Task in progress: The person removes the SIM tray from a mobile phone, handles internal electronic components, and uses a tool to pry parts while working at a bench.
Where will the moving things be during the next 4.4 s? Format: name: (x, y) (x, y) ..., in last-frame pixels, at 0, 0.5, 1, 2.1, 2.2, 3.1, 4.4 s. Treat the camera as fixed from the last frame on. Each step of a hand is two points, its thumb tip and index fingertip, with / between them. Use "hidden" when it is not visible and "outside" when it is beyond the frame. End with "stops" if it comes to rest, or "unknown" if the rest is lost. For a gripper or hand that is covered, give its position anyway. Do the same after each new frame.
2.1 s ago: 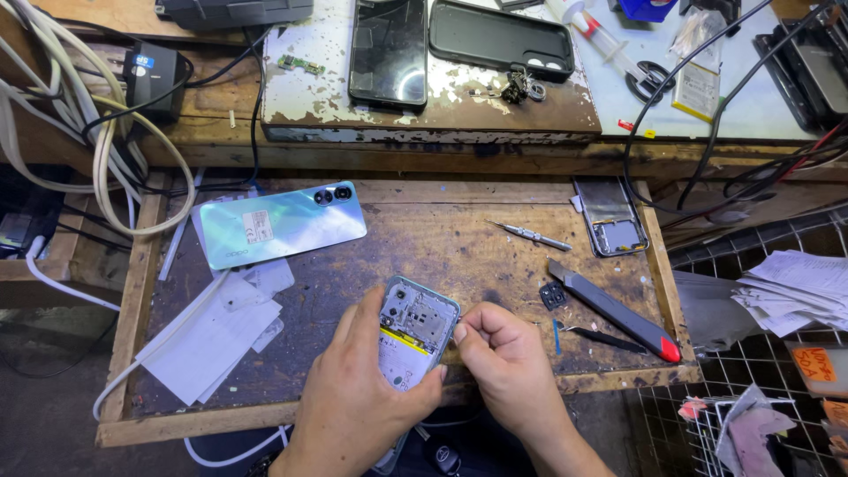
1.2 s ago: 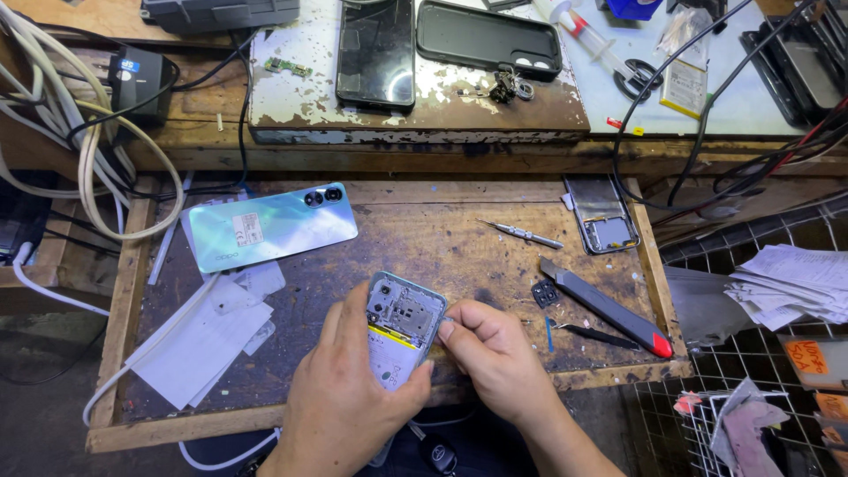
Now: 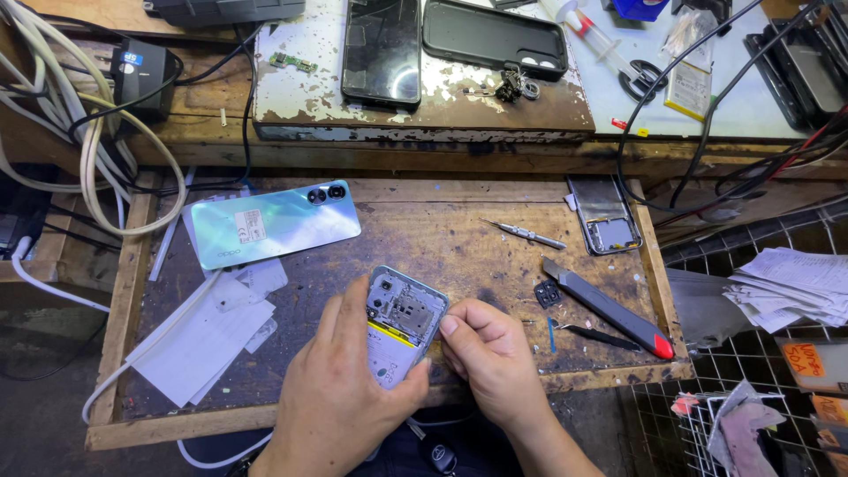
teal smartphone with back removed: (391, 352) (391, 351) (392, 347) (365, 390) (370, 393) (390, 402) (399, 379)
silver precision knife: (526, 235) (526, 235) (526, 235) (526, 235) (526, 235) (526, 235) (507, 235)
left hand: (422, 368)/(362, 271) (418, 365)/(367, 271) (423, 357)/(361, 268) (378, 385)/(405, 338) (381, 396)/(407, 346) (389, 437)/(429, 383) (399, 378)/(434, 368)
right hand: (447, 321)/(440, 337) (446, 325)/(439, 341) (447, 313)/(440, 333) (484, 275)/(500, 291) (483, 273)/(492, 283) (476, 277)/(501, 285) (505, 240)/(503, 216)

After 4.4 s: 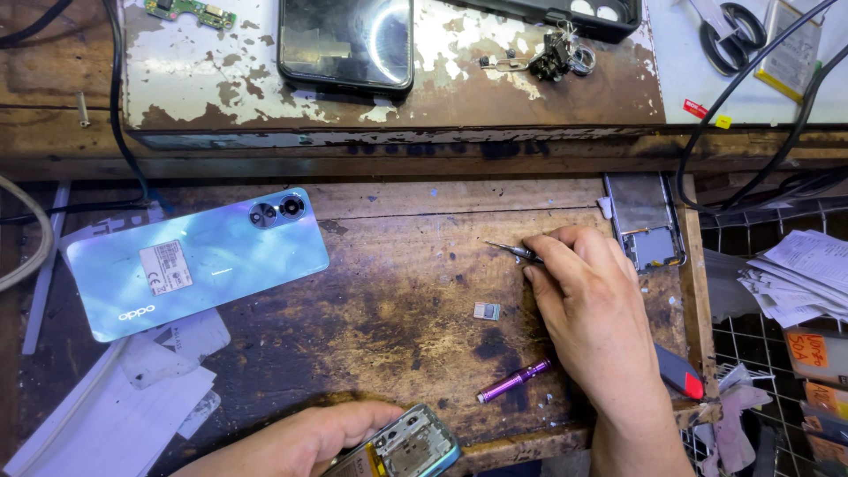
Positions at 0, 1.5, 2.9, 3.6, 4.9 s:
teal smartphone with back removed: (387, 456) (380, 468) outside (293, 470) outside
silver precision knife: (530, 254) (535, 258) (553, 256) (595, 273) (608, 297)
left hand: (388, 474)/(428, 424) outside/(441, 437) (261, 459)/(381, 452) (210, 420)/(351, 401) outside/(293, 439)
right hand: (531, 272)/(532, 239) (538, 271)/(538, 251) (567, 271)/(574, 242) (581, 283)/(581, 259) (515, 374)/(521, 352)

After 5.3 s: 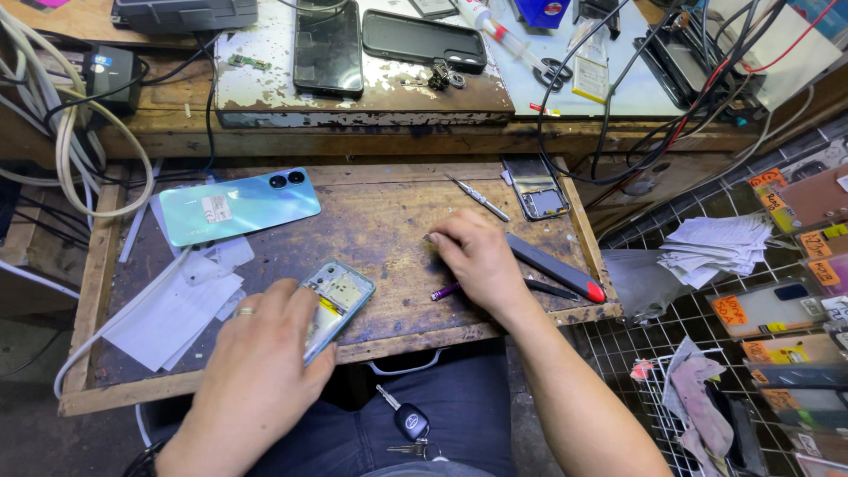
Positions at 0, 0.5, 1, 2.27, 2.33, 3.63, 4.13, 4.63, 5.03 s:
teal smartphone with back removed: (322, 315) (328, 312) (299, 309) (313, 323) (313, 322) hidden hidden hidden (378, 419)
small SIM tray: (429, 238) (440, 245) (426, 246) (404, 294) (403, 298) (396, 305) (422, 231) (407, 237) (406, 237)
white charging cable: (143, 431) (141, 428) (225, 444) (91, 438) (88, 441) hidden hidden hidden hidden
left hand: (328, 345)/(313, 299) (324, 345)/(313, 296) (308, 323)/(291, 302) (292, 352)/(279, 340) (291, 350)/(275, 340) unknown
right hand: (434, 238)/(434, 232) (449, 244)/(442, 243) (432, 256)/(432, 249) (414, 305)/(415, 282) (412, 306)/(416, 286) (408, 318)/(403, 303) (435, 241)/(426, 223) (416, 248)/(411, 233) (416, 233)/(417, 222)

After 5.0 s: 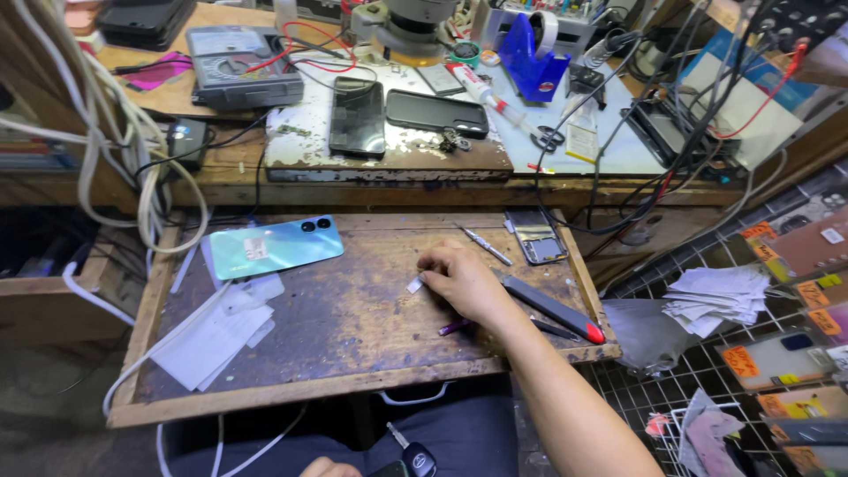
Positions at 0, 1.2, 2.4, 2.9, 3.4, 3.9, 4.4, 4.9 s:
teal smartphone with back removed: (387, 470) (327, 442) (298, 363) (291, 325) (312, 364) (344, 423) (350, 421) (353, 413)
shiny blue phone back cover: (276, 246) (286, 247) (343, 274) stops
white charging cable: hidden hidden outside (366, 441) outside outside outside outside
left hand: (361, 466)/(361, 466) (289, 440)/(291, 429) (327, 360)/(303, 333) (250, 290)/(294, 324) (355, 379)/(293, 328) (383, 438)/(302, 385) (378, 425)/(369, 389) (388, 449)/(335, 368)
right hand: (424, 277)/(424, 268) (331, 269)/(330, 267) (418, 253)/(416, 245) (420, 262)/(418, 254) (426, 269)/(423, 258) (400, 431)/(398, 391) (399, 383)/(388, 339) (403, 398)/(393, 344)

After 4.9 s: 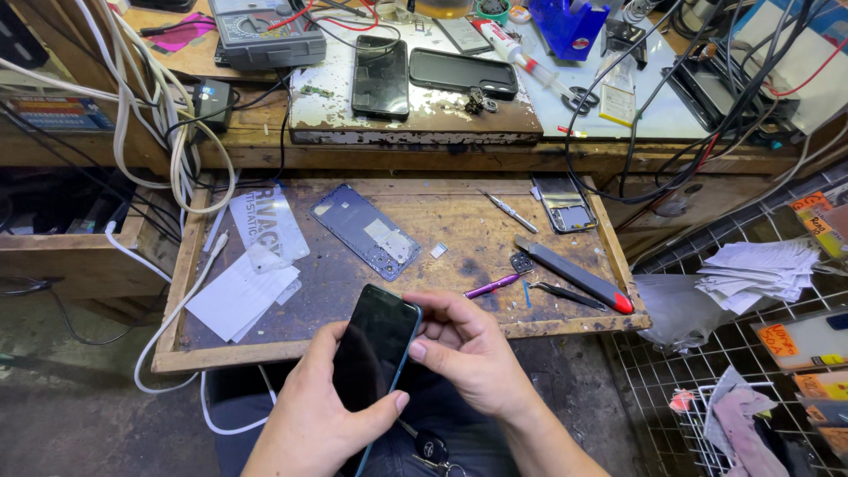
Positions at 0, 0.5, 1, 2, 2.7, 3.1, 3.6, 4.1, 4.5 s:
teal smartphone with back removed: (370, 360) (375, 368) (346, 341) (345, 309) (323, 318) stops
small SIM tray: (439, 250) (439, 250) (439, 250) (429, 300) (412, 323) stops
white charging cable: (220, 429) (213, 435) (200, 438) (204, 408) (202, 431) stops
left hand: (402, 396)/(354, 320) (387, 410)/(344, 321) (344, 382)/(325, 299) (359, 336)/(338, 281) (402, 331)/(406, 337) (400, 334)/(411, 343) (403, 342)/(413, 338) (404, 341)/(411, 339) (406, 338)/(408, 329)
right hand: (418, 350)/(410, 299) (425, 377)/(426, 331) (448, 260)/(459, 245) (434, 304)/(445, 290) (430, 325)/(428, 310) (424, 340)/(426, 326) (419, 343)/(418, 330) (421, 342)/(418, 332) (421, 337)/(417, 325)

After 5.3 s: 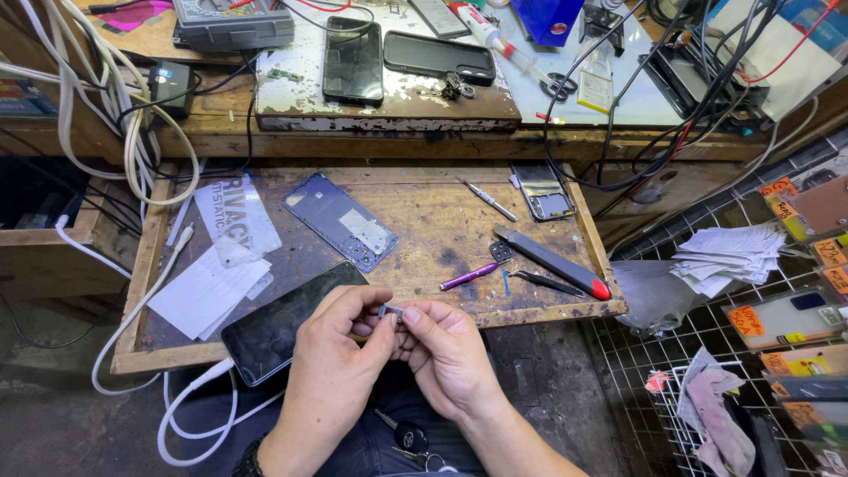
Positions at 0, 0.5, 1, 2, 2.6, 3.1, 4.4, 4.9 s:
small SIM tray: (391, 313) (391, 313) (405, 310) (388, 303) (393, 303) (393, 306) (385, 235) (379, 231)
left hand: (391, 318)/(383, 295) (390, 321)/(387, 304) (401, 325)/(393, 305) (383, 299)/(388, 301) (387, 298)/(397, 302) (385, 296)/(396, 301) (374, 233)/(383, 246) (371, 223)/(381, 233)
right hand: (414, 309)/(395, 313) (411, 314)/(395, 312) (416, 314)/(405, 298) (410, 305)/(406, 293) (399, 305)/(401, 293) (401, 304)/(401, 294) (390, 243)/(397, 231) (423, 244)/(424, 230)

